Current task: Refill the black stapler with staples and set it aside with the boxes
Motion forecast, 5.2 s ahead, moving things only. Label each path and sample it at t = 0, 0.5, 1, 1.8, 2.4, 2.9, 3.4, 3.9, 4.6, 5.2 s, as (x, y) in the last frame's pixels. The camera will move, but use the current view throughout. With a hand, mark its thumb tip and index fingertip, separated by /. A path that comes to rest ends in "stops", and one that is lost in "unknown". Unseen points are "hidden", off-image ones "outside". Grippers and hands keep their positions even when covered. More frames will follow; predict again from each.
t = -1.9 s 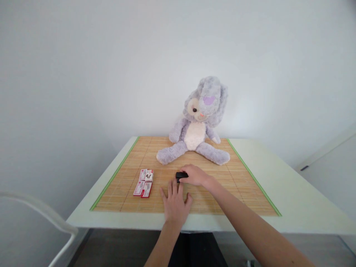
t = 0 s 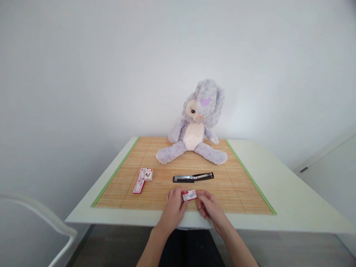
black stapler: (192, 177) (192, 177) (192, 177) (192, 177) (192, 177) (192, 177) (192, 177) (192, 178) (187, 183) (188, 184)
red and white staple box: (189, 195) (191, 195) (190, 194) (182, 194) (186, 194) (188, 193) (186, 193) stops
left hand: (185, 202)/(188, 194) (186, 200)/(188, 190) (186, 201)/(184, 186) (181, 198)/(180, 190) (181, 198)/(180, 190) (182, 198)/(183, 190) (177, 188)/(176, 183) (179, 186)/(178, 180) (179, 190)/(179, 182) (179, 189)/(179, 182)
right hand: (198, 194)/(197, 195) (198, 192)/(198, 198) (200, 195)/(202, 190) (185, 194)/(183, 195) (195, 192)/(195, 193) (197, 198)/(194, 192) (188, 195)/(187, 187) (186, 188)/(184, 187) (183, 183)/(182, 183) (189, 186)/(189, 185)

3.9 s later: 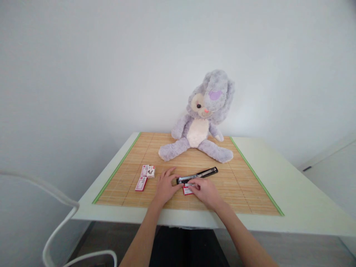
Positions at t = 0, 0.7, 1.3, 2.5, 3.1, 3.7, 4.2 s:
black stapler: (196, 177) (191, 182) (192, 182) (195, 181) (186, 180) (189, 180) (200, 177)
right hand: (190, 187)/(188, 185) (188, 181)/(186, 181) (194, 184)/(193, 183) (203, 173)/(203, 173) (182, 181)/(186, 180) (191, 184)/(192, 181) (205, 183)/(207, 182)

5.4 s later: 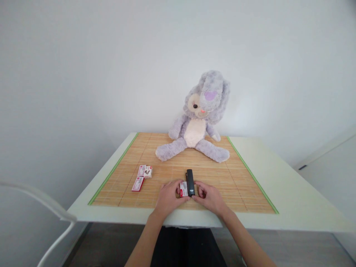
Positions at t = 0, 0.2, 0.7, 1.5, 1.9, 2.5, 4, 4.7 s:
red and white staple box: (141, 171) (141, 171) (141, 171) (141, 166) (179, 187) (184, 187) (182, 190) (182, 190)
red and white staple box: (137, 184) (137, 184) (137, 184) (137, 184) (137, 184) (137, 184) (138, 184) (181, 187)
left hand: (189, 198)/(185, 183) (189, 198)/(185, 182) (143, 172)/(140, 170) (146, 167)/(141, 165) (185, 190)/(182, 185) (183, 186)/(183, 183) (142, 184)/(136, 180) (181, 191)/(179, 183)

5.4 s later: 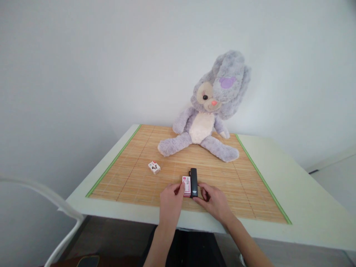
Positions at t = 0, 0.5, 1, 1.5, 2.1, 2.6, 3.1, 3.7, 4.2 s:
black stapler: (194, 182) (194, 182) (194, 183) (193, 182) (193, 182) (194, 182) (201, 181) (241, 181) (242, 183)
red and white staple box: (186, 185) (186, 184) (186, 184) (186, 184) (185, 184) (190, 185) (196, 185) (235, 184) (238, 186)
small white box with dark picture: (154, 168) (154, 168) (164, 167) (182, 170) (184, 172) (189, 173) (193, 173) (230, 173) (230, 174)
left hand: (183, 184)/(186, 188) (161, 177)/(161, 177) (163, 167)/(162, 167) (181, 170)/(181, 169) (189, 184)/(183, 171) unknown
right hand: (196, 198)/(198, 189) (196, 198)/(198, 189) (195, 198)/(198, 190) (195, 198)/(199, 191) (194, 198)/(197, 186) (198, 199)/(200, 192) (206, 198)/(207, 198) (242, 199)/(244, 195) (240, 198)/(243, 196)

